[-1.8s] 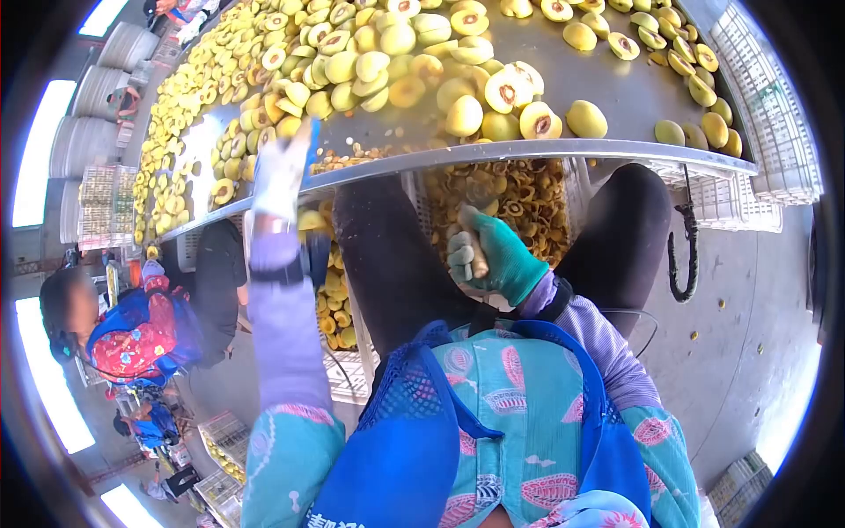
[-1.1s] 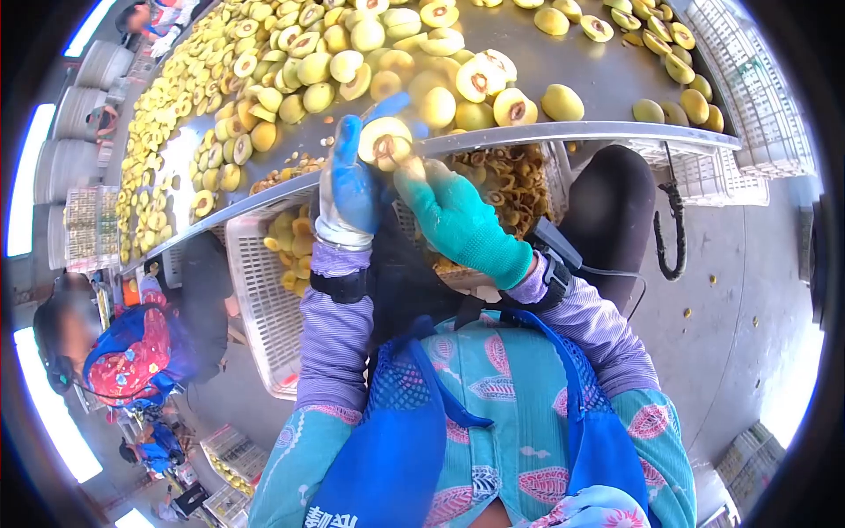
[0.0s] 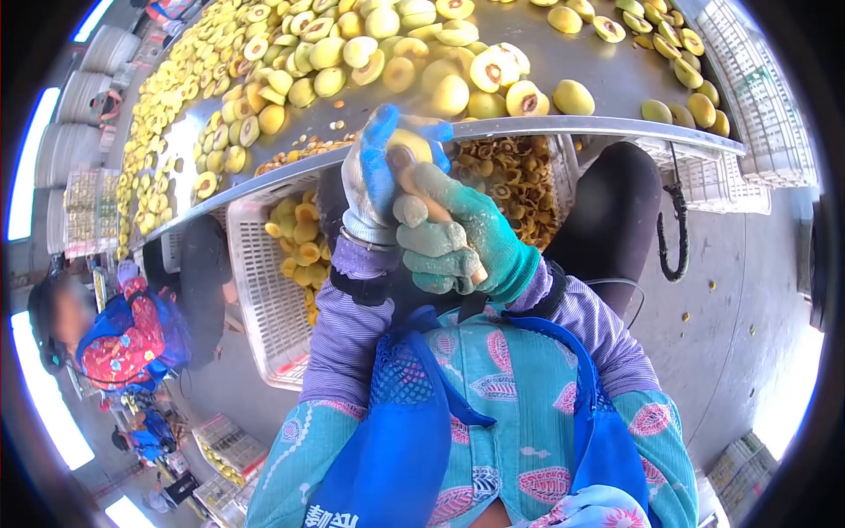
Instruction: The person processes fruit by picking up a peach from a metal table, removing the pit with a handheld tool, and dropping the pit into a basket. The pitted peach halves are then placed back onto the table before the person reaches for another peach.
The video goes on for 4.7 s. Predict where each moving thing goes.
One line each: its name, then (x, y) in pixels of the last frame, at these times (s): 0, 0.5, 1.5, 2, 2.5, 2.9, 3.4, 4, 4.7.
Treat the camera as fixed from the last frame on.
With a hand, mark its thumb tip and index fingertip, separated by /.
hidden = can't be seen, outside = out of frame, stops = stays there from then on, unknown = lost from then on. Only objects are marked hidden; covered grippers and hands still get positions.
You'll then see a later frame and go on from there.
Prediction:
wooden-handled pitting tool: (434, 211) (464, 205) (416, 159) (416, 182) (467, 208) (455, 159) (421, 159) (432, 223) (362, 208)
yellow peach half: (409, 148) (317, 197) hidden hidden hidden hidden hidden hidden hidden
yellow peach half: hidden hidden (406, 133) (417, 148) hidden hidden hidden hidden hidden
yellow peach half: hidden hidden (382, 70) (382, 70) (382, 70) (386, 87) (420, 131) (434, 149) (351, 184)
left hand: (387, 113)/(429, 132) (306, 167)/(322, 169) (374, 103)/(409, 98) (386, 111)/(418, 122) (283, 166)/(278, 173) (384, 87)/(372, 70) (387, 102)/(414, 107) (424, 107)/(448, 125) (319, 167)/(320, 139)
right hand: (432, 161)/(426, 214) (464, 159)/(452, 203) (412, 168)/(416, 183) (413, 170)/(404, 213) (452, 169)/(442, 202) (442, 140)/(435, 159) (426, 187)/(416, 139) (428, 164)/(407, 212) (357, 220)/(373, 221)

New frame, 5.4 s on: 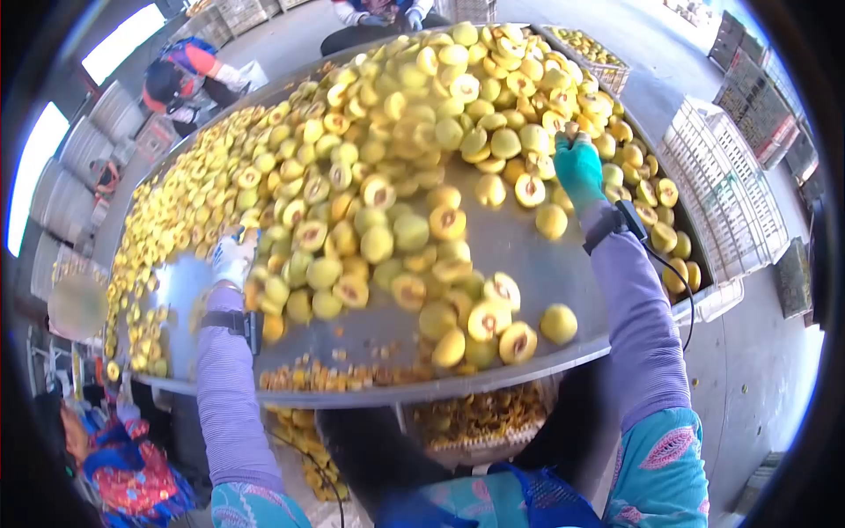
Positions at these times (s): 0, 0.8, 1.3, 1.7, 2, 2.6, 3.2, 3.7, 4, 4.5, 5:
wooden-handled pitting tool: (570, 135) (423, 126) (428, 214) (422, 379) (402, 433) (411, 442) (425, 474) (439, 490) (434, 496) (419, 507) (467, 461)
yellow peach half: hidden hidden hidden (363, 358) (369, 404) (408, 435) (428, 444) (432, 443) (418, 448) (393, 446) hidden
left hand: (252, 230)/(241, 228) (354, 159)/(349, 155) (355, 254)/(347, 223) (375, 360)/(345, 344) (369, 410)/(353, 376) (385, 427)/(401, 407) (418, 424)/(434, 418) (431, 423)/(451, 422) (402, 430)/(430, 423) (367, 430)/(406, 426) (411, 372)/(395, 342)
right hand: (558, 133)/(569, 140) (409, 132)/(414, 130) (415, 228)/(427, 211) (414, 395)/(417, 379) (404, 443)/(416, 439) (413, 455)/(405, 437) (425, 474)/(413, 487) (439, 454)/(426, 489) (428, 466)/(427, 500) (416, 479)/(416, 516) (467, 440)/(450, 456)

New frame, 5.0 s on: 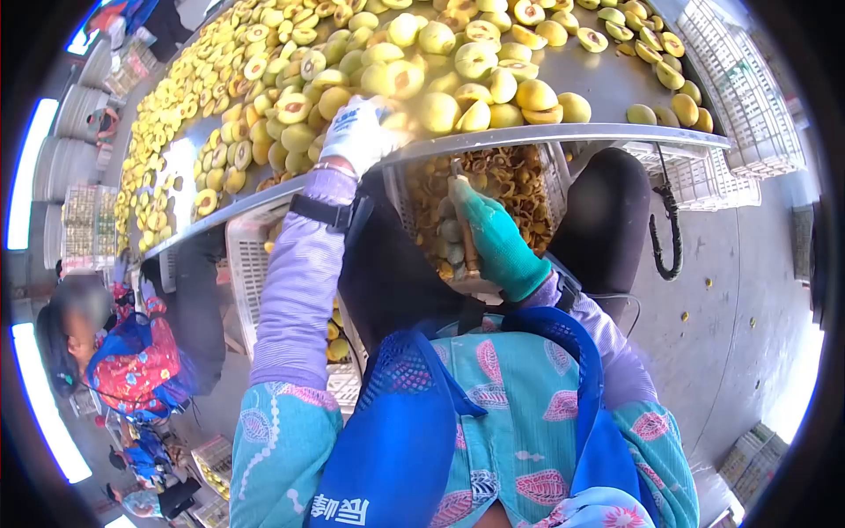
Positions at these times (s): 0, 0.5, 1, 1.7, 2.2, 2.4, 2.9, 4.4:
wooden-handled pitting tool: (463, 218) (424, 192) (435, 199) (462, 241) (482, 212) (480, 203) (429, 205) (438, 219)
yellow peach half: (392, 125) (399, 171) (436, 168) (440, 185) (284, 234) hidden hidden hidden
yellow peach half: (328, 150) (328, 150) (328, 150) (328, 150) (328, 150) (328, 150) (331, 142) (443, 172)
left hand: (405, 133)/(390, 108) (375, 139)/(414, 137) (411, 134)/(434, 142) (416, 156)/(447, 167) (258, 215)/(280, 201) (212, 207)/(247, 191) (335, 135)/(331, 118) (440, 134)/(456, 157)
right hand: (462, 182)/(444, 213) (419, 195)/(415, 206) (430, 191)/(423, 223) (467, 195)/(464, 235) (475, 176)/(472, 203) (471, 167)/(467, 183) (420, 187)/(417, 210) (434, 188)/(423, 232)

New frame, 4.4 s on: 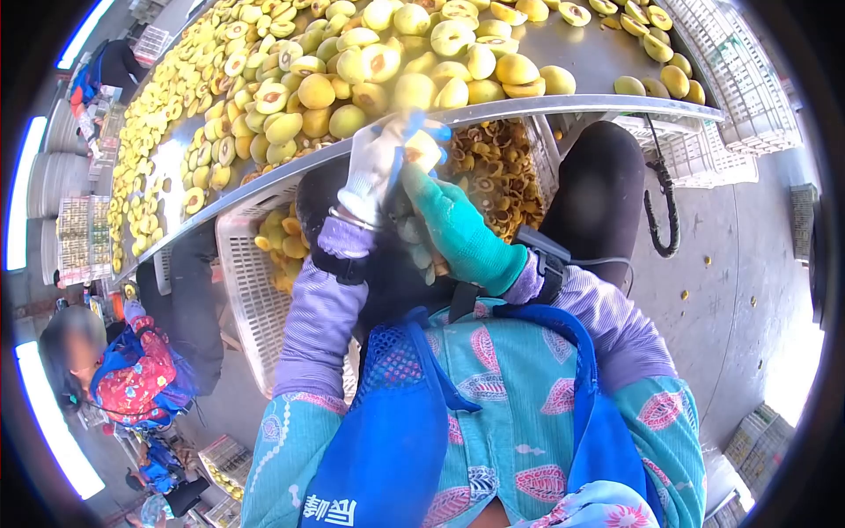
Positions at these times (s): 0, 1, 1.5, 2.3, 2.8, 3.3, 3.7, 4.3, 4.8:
wooden-handled pitting tool: (416, 198) hidden hidden (380, 187) (391, 188) (399, 205) (415, 222) (448, 197) (388, 152)
yellow peach half: hidden hidden hidden (359, 172) (382, 167) (403, 173) (386, 171) hidden hidden
yellow peach half: hidden hidden hidden hidden hidden hidden hidden (341, 115) (367, 138)
left hand: (415, 111)/(435, 134) (259, 171)/(259, 171) (298, 136)/(269, 138) (322, 135)/(369, 120) (350, 131)/(383, 128) (386, 138)/(398, 141) (358, 144)/(382, 139) (349, 112)/(337, 102) (340, 111)/(370, 107)
right hand: (409, 165)/(402, 212) (356, 273)/(363, 236) (308, 324)/(311, 295) (382, 196)/(398, 201) (386, 189)/(386, 214) (401, 184)/(394, 236) (420, 178)/(413, 219) (441, 151)/(426, 182) (387, 155)/(388, 170)

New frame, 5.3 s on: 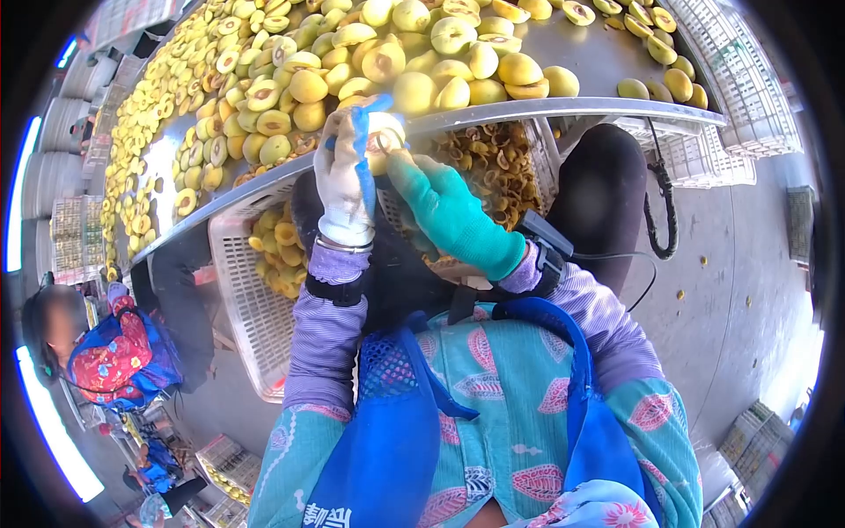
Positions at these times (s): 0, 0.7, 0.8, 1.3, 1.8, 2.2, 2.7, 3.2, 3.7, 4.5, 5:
wooden-handled pitting tool: (397, 161) (419, 224) (427, 226) (437, 227) (457, 198) (420, 168) (394, 171) (403, 179) (411, 193) (425, 213) (425, 220)
yellow peach half: (383, 140) (408, 153) (413, 158) (424, 159) (281, 214) hidden hidden hidden hidden hidden hidden
yellow peach half: hidden (356, 115) (356, 115) (356, 115) (356, 115) (345, 107) (380, 149) (399, 148) (410, 147) (384, 160) hidden
left hand: (343, 114)/(375, 103) (401, 113)/(420, 129) (413, 117)/(433, 137) (425, 123)/(447, 150) (273, 175)/(271, 184) (358, 112)/(334, 96) (351, 121)/(381, 119) (369, 119)/(395, 117) (382, 121)/(399, 122) (356, 131)/(388, 132) (283, 130)/(274, 132)
right hand: (395, 158)/(392, 192) (406, 166)/(394, 220) (410, 167)/(401, 218) (424, 170)/(410, 218) (453, 158)/(438, 182) (411, 155)/(410, 174) (392, 183)/(393, 199) (399, 168)/(392, 207) (410, 167)/(392, 213) (430, 167)/(422, 214) (409, 175)/(408, 212)

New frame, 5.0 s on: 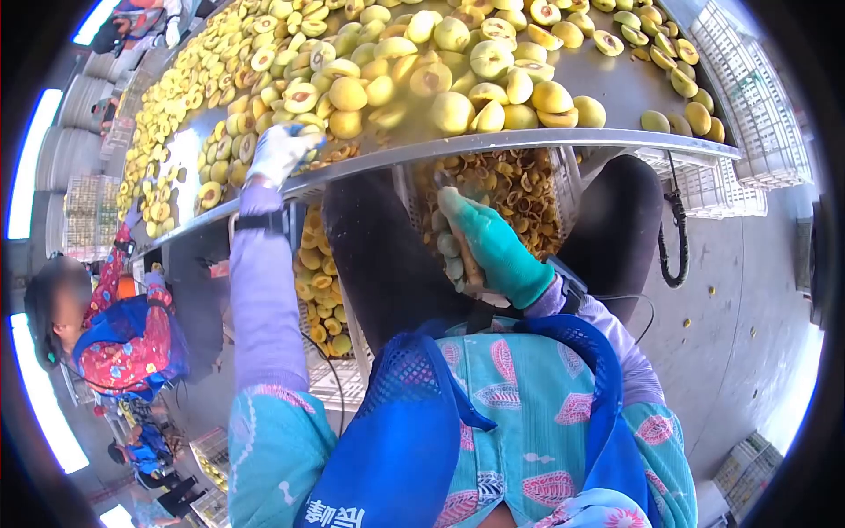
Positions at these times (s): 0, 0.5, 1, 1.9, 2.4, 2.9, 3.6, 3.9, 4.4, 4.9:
wooden-handled pitting tool: (461, 238) (420, 181) (424, 197) (458, 243) (458, 245) (388, 189) (428, 252) (466, 224) (441, 222) (407, 181)
yellow peach half: (308, 140) (412, 166) (427, 172) (455, 187) hidden hidden hidden hidden hidden hidden
yellow peach half: hidden (318, 129) (318, 129) (318, 129) (309, 126) (380, 172) (417, 187) (343, 210) hidden hidden
yellow peach half: hidden hidden hidden hidden hidden (289, 153) (289, 153) (289, 153) (291, 146) (395, 162)
left hand: (321, 136)/(310, 136) (387, 140)/(412, 138) (401, 142)/(418, 144) (441, 147)/(472, 169) (304, 137)/(298, 117) (354, 140)/(393, 142) (403, 148)/(431, 160) (325, 182)/(357, 176) (285, 129)/(294, 131) (372, 132)/(398, 135)
right hand: (449, 194)/(445, 229) (421, 187)/(419, 205) (420, 192)/(413, 227) (454, 196)/(442, 234) (452, 207)/(444, 238) (381, 196)/(398, 205) (420, 200)/(404, 252) (467, 183)/(458, 224) (428, 181)/(421, 213) (404, 184)/(399, 210)

